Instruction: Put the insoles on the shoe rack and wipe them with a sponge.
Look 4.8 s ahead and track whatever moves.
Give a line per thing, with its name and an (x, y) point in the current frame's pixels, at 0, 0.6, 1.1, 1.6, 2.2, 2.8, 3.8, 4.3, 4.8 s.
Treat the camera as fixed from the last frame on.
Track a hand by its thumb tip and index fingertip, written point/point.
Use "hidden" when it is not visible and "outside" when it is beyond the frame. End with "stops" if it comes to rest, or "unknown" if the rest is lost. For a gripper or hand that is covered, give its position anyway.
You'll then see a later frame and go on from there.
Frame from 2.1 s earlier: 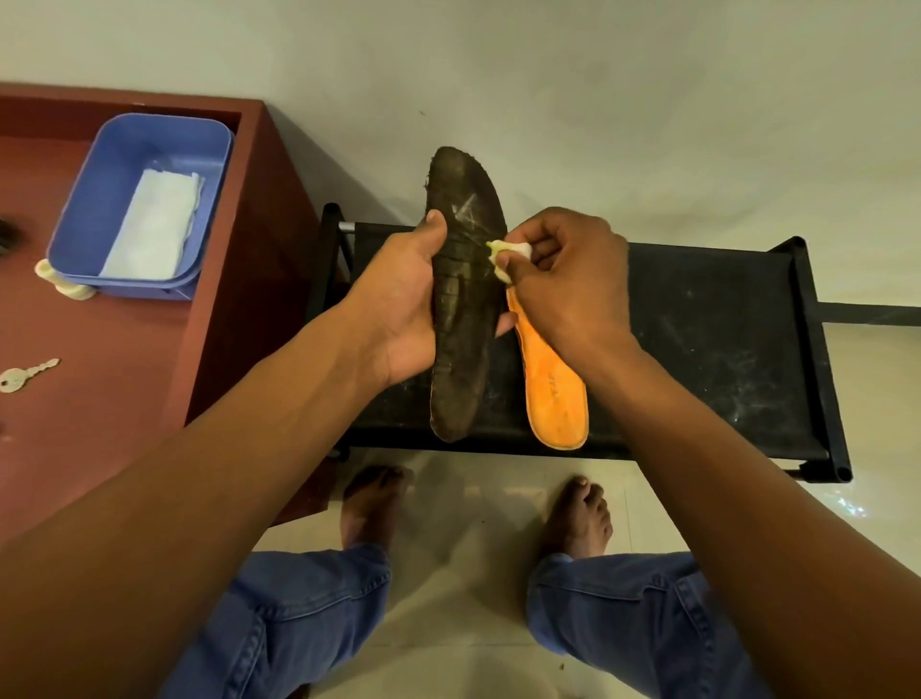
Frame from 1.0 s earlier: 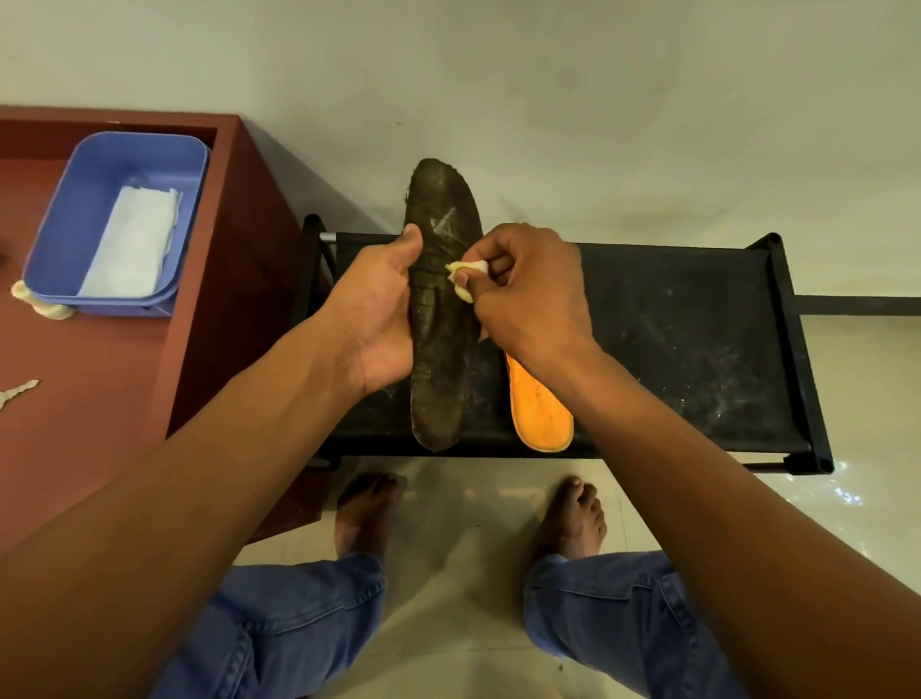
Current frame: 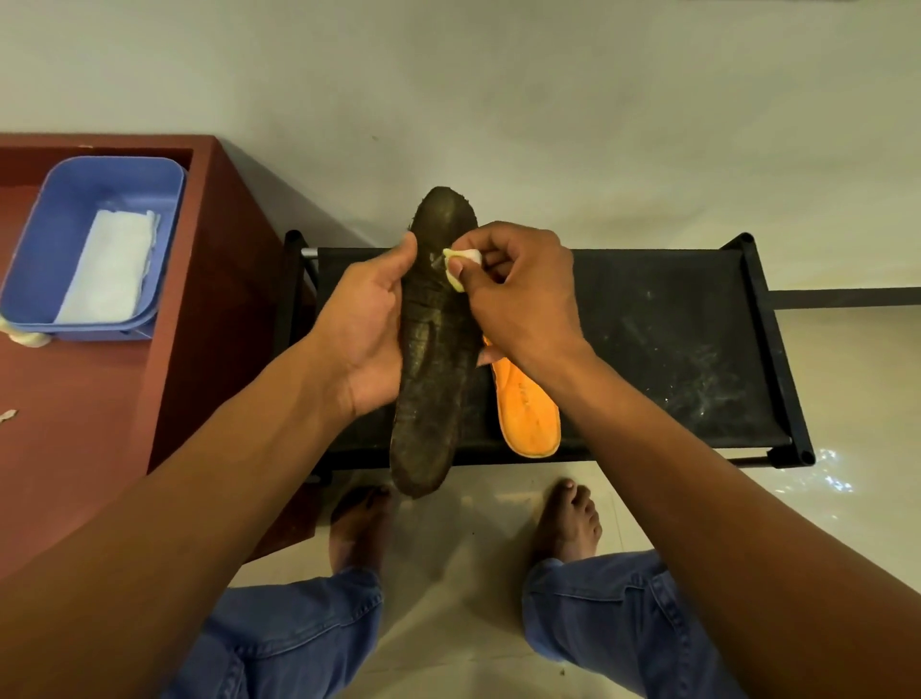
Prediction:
orange insole with dark underside: (435, 339) (432, 357) (441, 364) (430, 360) (422, 350) (413, 348) (441, 362) (446, 366) (399, 352)
small pale yellow sponge: (460, 262) (458, 265) (476, 261) (450, 279) (438, 290) (426, 297) (489, 238) (498, 234) (396, 323)
left hand: (413, 240)/(478, 263) (419, 249)/(480, 276) (428, 249)/(485, 282) (415, 247)/(477, 276) (403, 244)/(468, 269) (381, 236)/(452, 262) (441, 253)/(494, 277) (445, 256)/(502, 288) (357, 237)/(426, 258)
right hand: (453, 257)/(452, 250) (450, 262)/(452, 256) (469, 252)/(474, 252) (447, 274)/(451, 272) (430, 285)/(439, 284) (416, 295)/(422, 291) (481, 229)/(485, 228) (493, 224)/(498, 225) (390, 323)/(397, 320)

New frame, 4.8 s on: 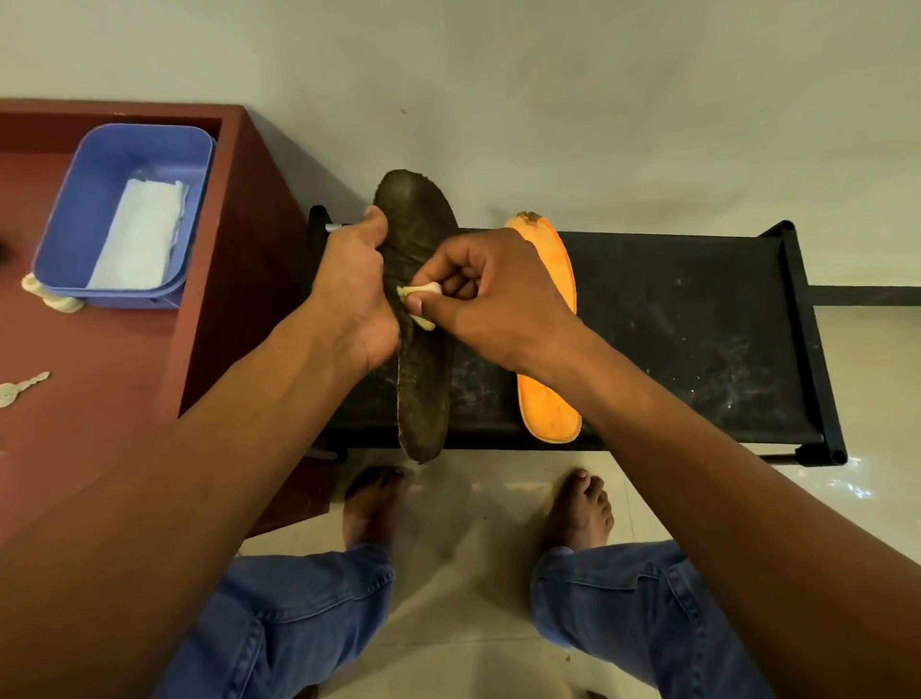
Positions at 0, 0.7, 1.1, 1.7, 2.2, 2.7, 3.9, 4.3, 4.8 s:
orange insole with dark underside: (422, 329) (400, 293) (377, 321) (410, 341) (408, 388) stops
orange insole with dark underside: (547, 392) (547, 392) (547, 392) (547, 392) (547, 392) (547, 392) (490, 246) (486, 261) (597, 255)
small pale yellow sponge: (419, 300) (411, 322) (442, 303) (471, 308) (519, 290) (568, 306) (529, 214) (525, 225) (605, 273)
left hand: (382, 211)/(451, 235) (348, 211)/(418, 230) (386, 217)/(362, 196) (420, 312)/(349, 223) (419, 270)/(421, 214) (506, 281)/(495, 290) (461, 190)/(500, 218) (451, 212)/(497, 236) (540, 206)/(603, 230)
right hand: (412, 300)/(420, 296) (406, 316)/(409, 315) (451, 297)/(443, 296) (478, 297)/(470, 294) (526, 281)/(525, 279) (571, 297)/(576, 289) (534, 221)/(523, 213) (539, 221)/(531, 220) (609, 280)/(603, 262)

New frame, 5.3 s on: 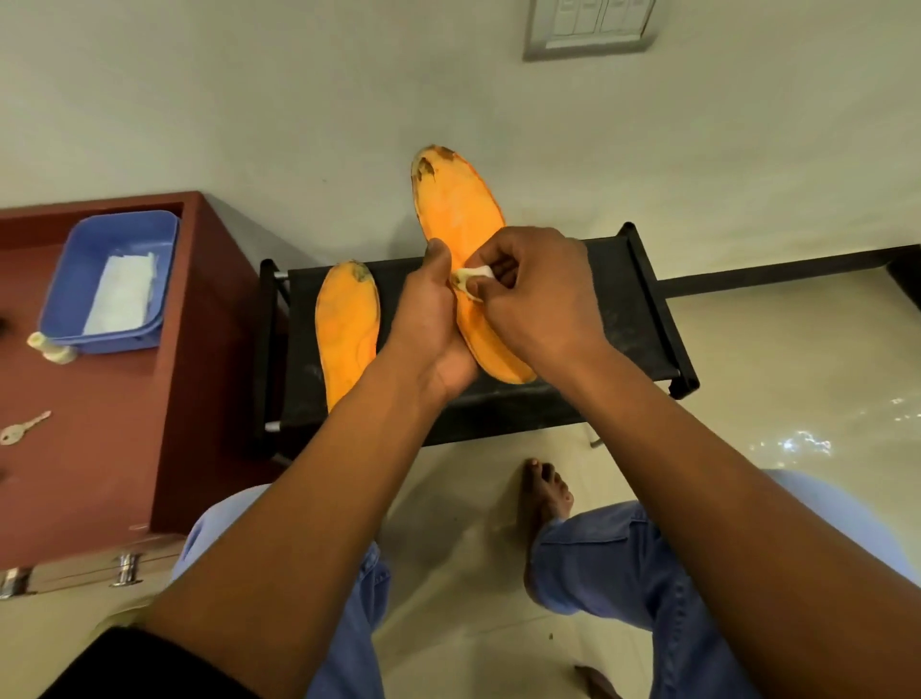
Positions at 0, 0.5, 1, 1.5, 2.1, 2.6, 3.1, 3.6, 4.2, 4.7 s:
orange insole with dark underside: (466, 257) (414, 243) (426, 249) (370, 247) (390, 250) (396, 246) (384, 247) (372, 244) (371, 246) (412, 253)
small pale yellow sponge: (472, 278) (417, 306) (445, 273) (398, 301) (395, 306) (414, 290) (416, 287) (393, 306) (392, 311) (431, 274)
left hand: (440, 247)/(506, 256) (371, 231)/(439, 235) (393, 246)/(448, 248) (321, 232)/(385, 225) (373, 255)/(391, 237) (385, 262)/(406, 248) (368, 263)/(389, 241) (356, 263)/(376, 238) (355, 263)/(374, 240) (399, 271)/(421, 253)
right hand: (472, 274)/(475, 269) (420, 311)/(414, 300) (445, 274)/(443, 267) (397, 305)/(395, 291) (395, 310)/(391, 296) (415, 291)/(409, 282) (413, 286)/(419, 281) (389, 307)/(393, 298) (387, 315)/(391, 305) (430, 268)/(436, 266)

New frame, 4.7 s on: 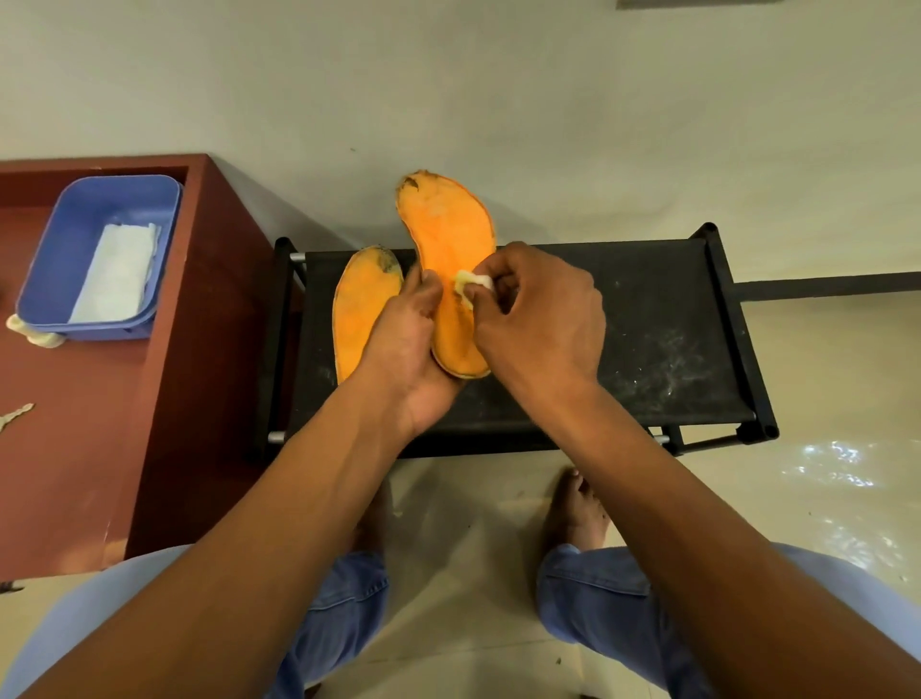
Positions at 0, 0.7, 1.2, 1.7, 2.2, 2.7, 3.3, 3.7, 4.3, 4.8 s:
orange insole with dark underside: (453, 268) (452, 272) (467, 272) (419, 285) (403, 286) (408, 286) (422, 291) (462, 328) (452, 320) (440, 290)
small pale yellow sponge: (472, 284) (459, 303) (496, 271) (446, 309) (430, 318) (426, 323) (429, 311) (459, 284) (460, 291) (447, 302)
left hand: (433, 275)/(461, 252) (428, 280)/(460, 263) (447, 286)/(473, 263) (385, 237)/(449, 251) (326, 227)/(442, 238) (338, 228)/(442, 251) (365, 239)/(456, 257) (420, 250)/(492, 269) (409, 249)/(483, 269) (388, 243)/(464, 263)
right hand: (471, 277)/(480, 274) (458, 299)/(466, 296) (491, 267)/(498, 259) (442, 315)/(444, 301) (442, 330)/(415, 294) (425, 338)/(412, 298) (425, 321)/(427, 307) (457, 292)/(452, 276) (453, 299)/(456, 290) (437, 308)/(439, 297)

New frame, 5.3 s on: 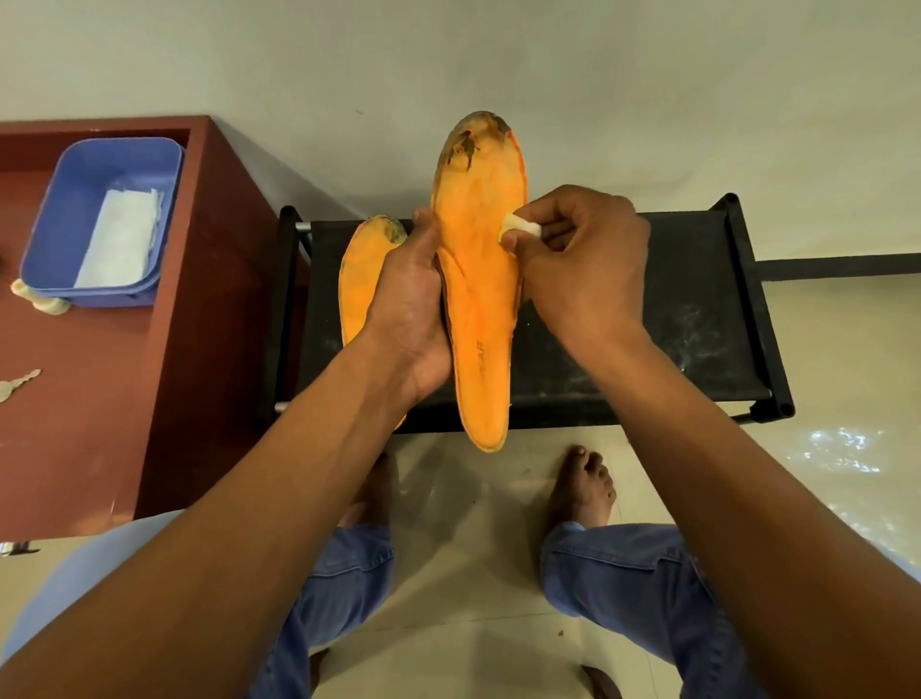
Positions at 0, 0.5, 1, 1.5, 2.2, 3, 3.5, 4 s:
orange insole with dark underside: (479, 280) (429, 258) (424, 255) (445, 271) (457, 295) (457, 312) (455, 292) (433, 321)
small pale yellow sponge: (520, 226) (450, 278) (454, 286) (465, 263) (467, 277) (455, 283) (469, 261) (441, 290)
left hand: (419, 210)/(489, 230) (369, 200)/(445, 217) (354, 197)/(436, 209) (387, 199)/(465, 222) (414, 218)/(484, 242) (402, 191)/(491, 229) (404, 212)/(472, 222) (384, 194)/(469, 190)
right hand: (510, 230)/(516, 218) (440, 284)/(446, 277) (444, 293)/(446, 280) (456, 269)/(463, 257) (463, 281)/(464, 274) (448, 292)/(445, 274) (459, 268)/(465, 250) (437, 299)/(439, 279)

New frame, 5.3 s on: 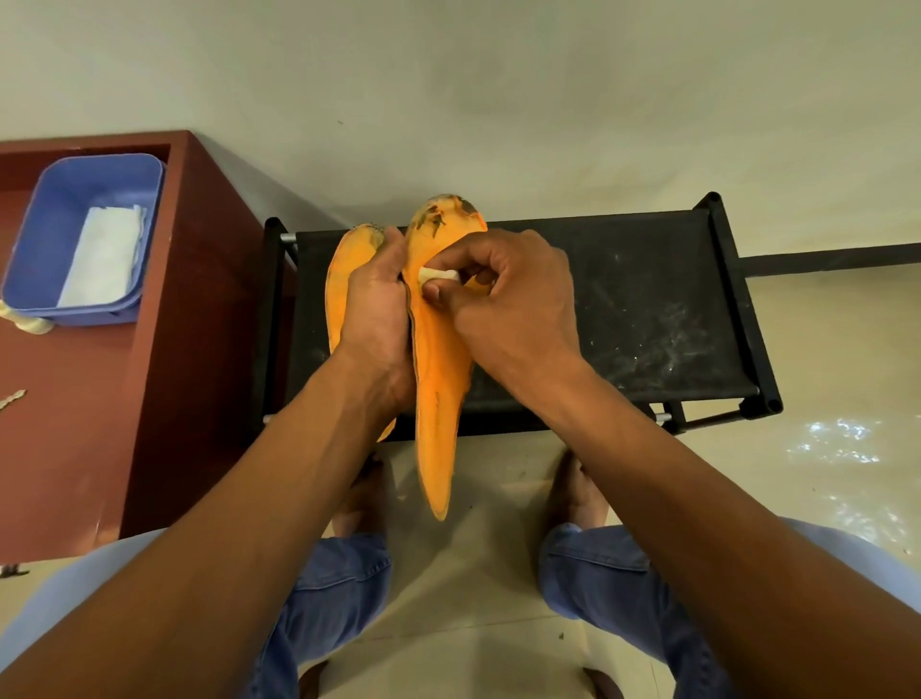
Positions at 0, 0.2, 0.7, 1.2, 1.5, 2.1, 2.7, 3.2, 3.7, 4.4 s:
orange insole with dark underside: (439, 343) (462, 355) (426, 338) (453, 349) (432, 343) (451, 344) (474, 357) (441, 334) (470, 350) (458, 336)
small pale yellow sponge: (437, 275) (470, 251) (417, 285) (459, 247) (417, 277) (433, 260) (505, 223) (438, 281) (495, 239) (482, 257)
left hand: (398, 232)/(476, 250) (434, 242)/(503, 260) (375, 224)/(452, 239) (417, 229)/(492, 246) (387, 225)/(469, 247) (396, 209)/(479, 229) (440, 232)/(505, 248) (380, 218)/(462, 241) (418, 228)/(485, 248) (404, 218)/(474, 239)
right hand: (426, 276)/(428, 268) (459, 255)/(461, 240) (409, 293)/(406, 282) (449, 251)/(451, 235) (410, 287)/(409, 273) (425, 267)/(429, 251) (496, 218)/(503, 211) (428, 284)/(432, 273) (485, 238)/(491, 228) (471, 256)/(478, 251)

